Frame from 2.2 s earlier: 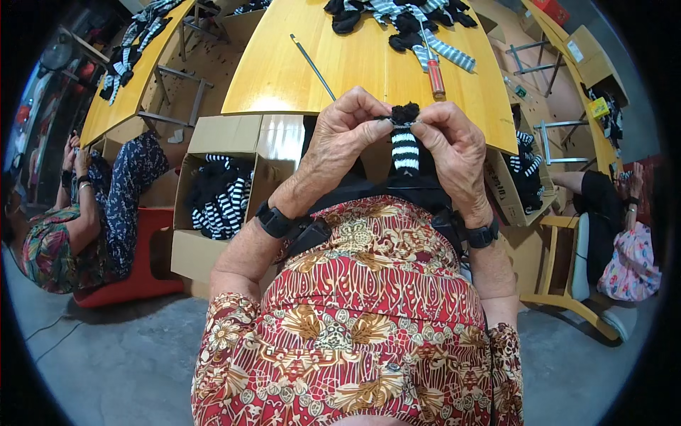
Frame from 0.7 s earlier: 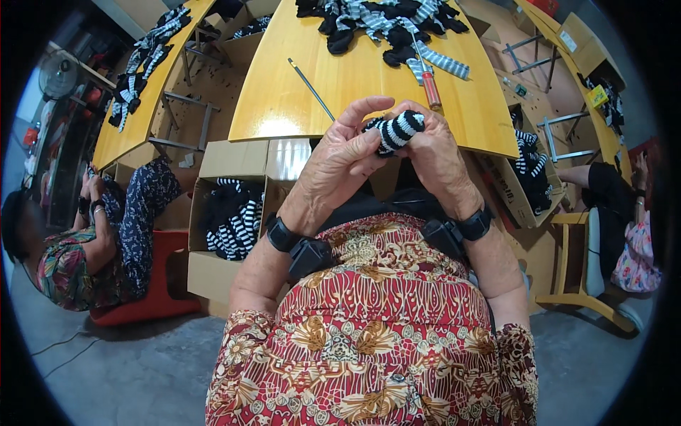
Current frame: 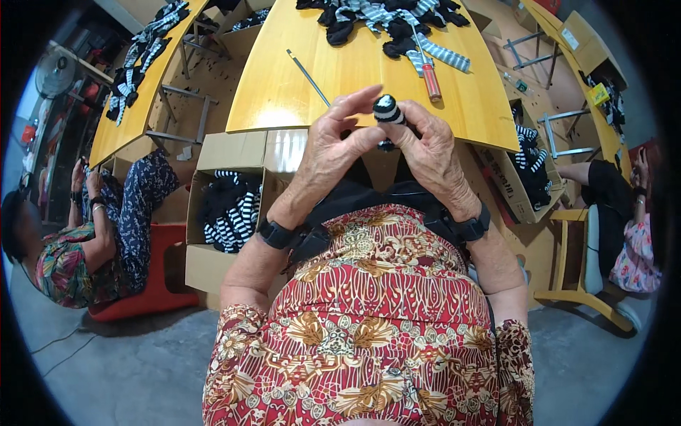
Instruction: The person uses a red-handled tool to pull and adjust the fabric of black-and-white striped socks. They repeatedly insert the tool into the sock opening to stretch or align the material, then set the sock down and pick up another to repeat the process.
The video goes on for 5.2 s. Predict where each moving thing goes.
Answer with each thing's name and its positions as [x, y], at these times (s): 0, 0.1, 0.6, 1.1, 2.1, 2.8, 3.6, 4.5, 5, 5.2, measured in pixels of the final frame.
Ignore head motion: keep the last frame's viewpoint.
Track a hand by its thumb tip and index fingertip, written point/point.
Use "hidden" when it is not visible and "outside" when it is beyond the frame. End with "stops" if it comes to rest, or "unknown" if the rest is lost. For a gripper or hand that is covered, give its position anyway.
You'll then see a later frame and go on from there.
black-and-white striped sock: [388, 115] [381, 115] [333, 119] [318, 100] [335, 51] [333, 64] [334, 46] [295, 29] [321, 46] [325, 53]
red-handled metal tool: [428, 68] [428, 68] [428, 68] [412, 102] [376, 137] [357, 122] [349, 114] [329, 118] [347, 108] [368, 110]
left hand: [382, 124]/[379, 95] [388, 127]/[395, 100] [306, 85]/[324, 84] [288, 82]/[302, 82] [340, 49]/[357, 50] [280, 31]/[329, 17] [291, 21]/[324, 8] [251, 7]/outside [299, 8]/outside [297, 7]/outside
right hand: [384, 127]/[386, 115] [380, 133]/[380, 121] [410, 88]/[416, 73] [440, 125]/[437, 98] [422, 166]/[416, 129] [418, 141]/[411, 112] [402, 140]/[398, 107] [400, 148]/[395, 112] [413, 134]/[405, 101] [433, 134]/[419, 109]

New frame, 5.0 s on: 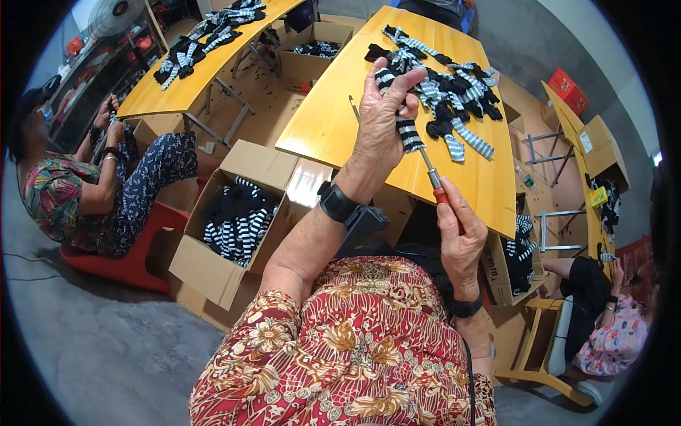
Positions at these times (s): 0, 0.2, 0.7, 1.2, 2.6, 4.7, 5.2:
black-and-white striped sock: [399, 112] [407, 121] [391, 112] [424, 137] [406, 121] [390, 127] [413, 149]
red-handled metal tool: [433, 177] [445, 183] [447, 199] [448, 193] [431, 186] [437, 196] [441, 204]
left hand: [399, 76]/[387, 58] [404, 77]/[414, 61] [353, 49]/[391, 46] [404, 60]/[420, 44] [367, 63]/[394, 55] [368, 75]/[393, 69] [398, 91]/[415, 93]
right hand: [444, 205]/[446, 178] [460, 209]/[454, 187] [461, 223]/[455, 201] [460, 221]/[457, 197] [433, 212]/[440, 184] [446, 227]/[451, 202] [436, 211]/[442, 187]

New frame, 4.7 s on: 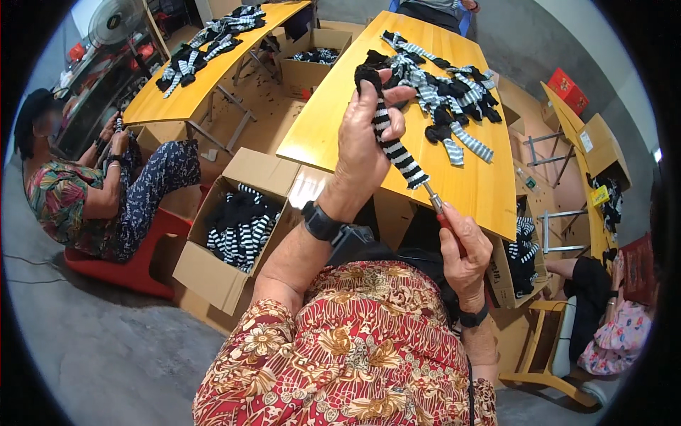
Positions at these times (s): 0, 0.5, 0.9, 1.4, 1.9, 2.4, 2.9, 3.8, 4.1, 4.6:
black-and-white striped sock: [387, 133] [410, 154] [387, 112] [400, 117] [416, 138] [403, 133] [425, 156] [426, 165] [425, 171] [416, 189]
red-handled metal tool: [435, 200] [439, 208] [427, 193] [438, 189] [453, 210] [451, 205] [462, 216] [461, 229] [463, 239] [461, 239]
left hand: [364, 82]/[389, 76] [394, 97]/[412, 98] [363, 75]/[370, 71] [406, 112]/[420, 111] [403, 117]/[421, 107] [385, 105]/[394, 96] [421, 145]/[420, 142] [426, 160]/[428, 159] [387, 130]/[397, 128] [395, 143]/[398, 135]
right hand: [445, 231]/[449, 206] [434, 215]/[439, 191] [433, 227]/[438, 199] [444, 220]/[450, 193] [453, 220]/[457, 197] [468, 225]/[458, 202] [477, 219]/[461, 200] [458, 236]/[466, 214] [469, 239]/[463, 216] [466, 244]/[463, 223]

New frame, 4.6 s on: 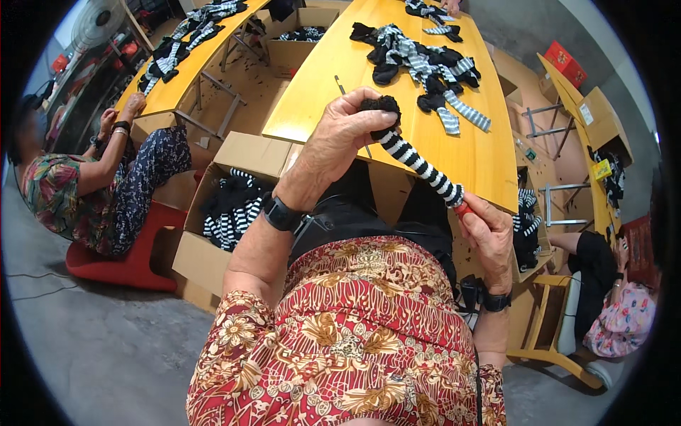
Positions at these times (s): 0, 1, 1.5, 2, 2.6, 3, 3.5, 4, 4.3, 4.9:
black-and-white striped sock: [410, 155] [409, 142] [401, 146] [404, 141] [397, 136] [414, 139] [409, 149] [417, 145] [413, 152] [418, 143]
red-handled metal tool: [462, 209] [445, 204] [450, 210] [451, 206] [448, 201] [443, 205] [448, 216] stops
left hand: [383, 107]/[386, 99] [403, 102]/[404, 99] [365, 95]/[371, 89] [372, 100]/[376, 95] [366, 99]/[372, 96] [383, 107]/[392, 123] [379, 109]/[385, 105] [385, 106]/[397, 95] [378, 108]/[388, 110] [383, 100]/[393, 106]
right hand: [467, 214]/[463, 192] [448, 214]/[449, 191] [456, 218]/[455, 194] [459, 214]/[458, 193] [453, 221]/[454, 177] [449, 211]/[441, 180] [450, 222]/[449, 192] [448, 220]/[447, 189] [456, 221]/[447, 193] [458, 214]/[448, 186]

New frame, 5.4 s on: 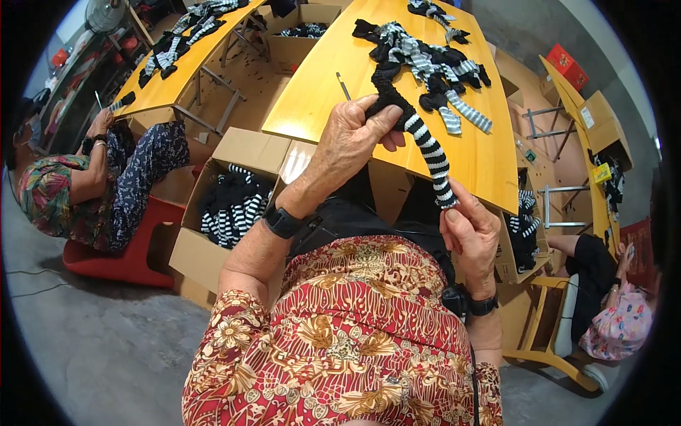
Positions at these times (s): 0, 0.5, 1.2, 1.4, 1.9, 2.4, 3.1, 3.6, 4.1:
black-and-white striped sock: [422, 137] [432, 138] [415, 156] [417, 159] [420, 153] [429, 141] [421, 132] [423, 136] [416, 131]
red-handled metal tool: [449, 211] [459, 213] [460, 229] [459, 233] [456, 227] [456, 221] [445, 210] [445, 212] [442, 207]
left hand: [399, 112]/[403, 121] [378, 110]/[384, 84] [380, 117]/[383, 112] [376, 113]/[381, 111] [388, 123]/[384, 132] [398, 128]/[399, 124] [396, 107]/[396, 106] [408, 116]/[405, 114] [391, 106]/[394, 103]
right hand: [452, 214]/[449, 182] [467, 209]/[449, 187] [469, 232]/[449, 206] [470, 235]/[451, 208] [468, 228]/[447, 201] [467, 225]/[453, 193] [453, 212]/[448, 183] [454, 206]/[448, 181] [441, 209]/[442, 176]

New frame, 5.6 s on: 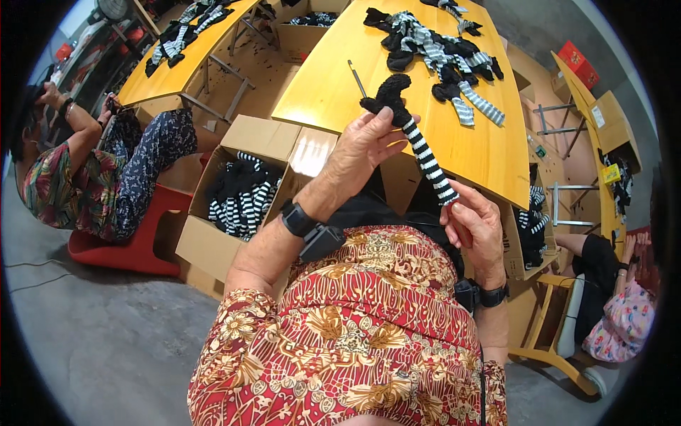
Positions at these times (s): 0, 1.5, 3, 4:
black-and-white striped sock: [416, 141] [417, 133] [423, 129] [341, 77]
red-handled metal tool: [452, 209] [451, 203] [456, 202] [448, 141]
left hand: [381, 107]/[400, 106] [380, 98]/[384, 97] [391, 83]/[397, 85] [339, 63]/[342, 61]
right hand: [459, 206]/[447, 183] [451, 198]/[452, 189] [458, 195]/[452, 172] [458, 157]/[456, 145]

